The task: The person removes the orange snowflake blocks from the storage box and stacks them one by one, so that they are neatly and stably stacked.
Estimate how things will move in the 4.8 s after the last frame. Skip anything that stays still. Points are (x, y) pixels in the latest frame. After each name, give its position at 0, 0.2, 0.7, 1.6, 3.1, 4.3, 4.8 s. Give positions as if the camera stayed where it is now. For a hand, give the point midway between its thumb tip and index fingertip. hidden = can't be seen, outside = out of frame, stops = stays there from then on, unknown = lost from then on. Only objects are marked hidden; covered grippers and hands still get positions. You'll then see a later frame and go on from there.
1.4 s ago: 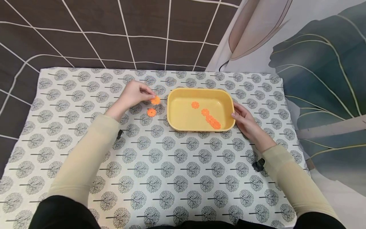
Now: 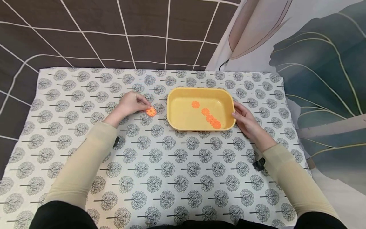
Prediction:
left hand: (151, 107) (152, 107) (152, 106) (169, 93) (201, 103) stops

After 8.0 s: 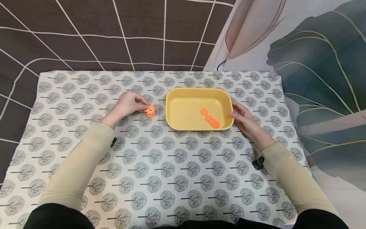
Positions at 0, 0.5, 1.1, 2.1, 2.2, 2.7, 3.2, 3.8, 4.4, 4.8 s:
left hand: (150, 107) (150, 108) (150, 109) (152, 102) (154, 99) (174, 94) (193, 100) (204, 107) (208, 111) (208, 111)

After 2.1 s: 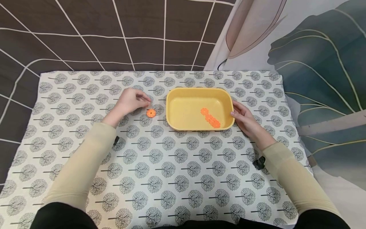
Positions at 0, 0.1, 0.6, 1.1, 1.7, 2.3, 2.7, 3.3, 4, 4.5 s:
left hand: (152, 102) (154, 99) (175, 94) (193, 99) (205, 107) (208, 111) (209, 111) (208, 112) (206, 110) (201, 105)

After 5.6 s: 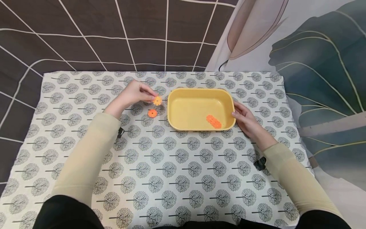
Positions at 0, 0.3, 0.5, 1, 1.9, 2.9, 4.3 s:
orange snowflake block: (157, 101) (153, 107) (153, 109) (152, 112) stops
left hand: (158, 98) (154, 104) (154, 105) (152, 107) (152, 109) (171, 95) (212, 115)

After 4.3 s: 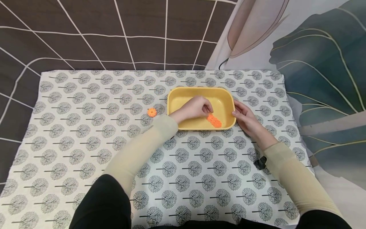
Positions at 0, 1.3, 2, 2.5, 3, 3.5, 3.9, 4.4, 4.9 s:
orange snowflake block: (210, 118) (210, 117) (202, 118) (195, 111) (176, 100) (159, 104) (153, 109) (152, 111) (152, 111)
left hand: (212, 114) (213, 118) (207, 116) (197, 107) (177, 96) (159, 100) (154, 104) (152, 106) (152, 107)

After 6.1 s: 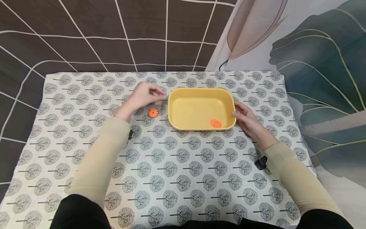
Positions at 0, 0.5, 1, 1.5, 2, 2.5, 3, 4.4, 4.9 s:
orange snowflake block: (214, 123) (214, 123) (214, 123) (214, 123) (214, 123) (213, 122) (213, 122) (196, 111) (181, 107)
left hand: (166, 96) (188, 96) (205, 104) (214, 114) (217, 119) (218, 124) (217, 123) (198, 108) (182, 103)

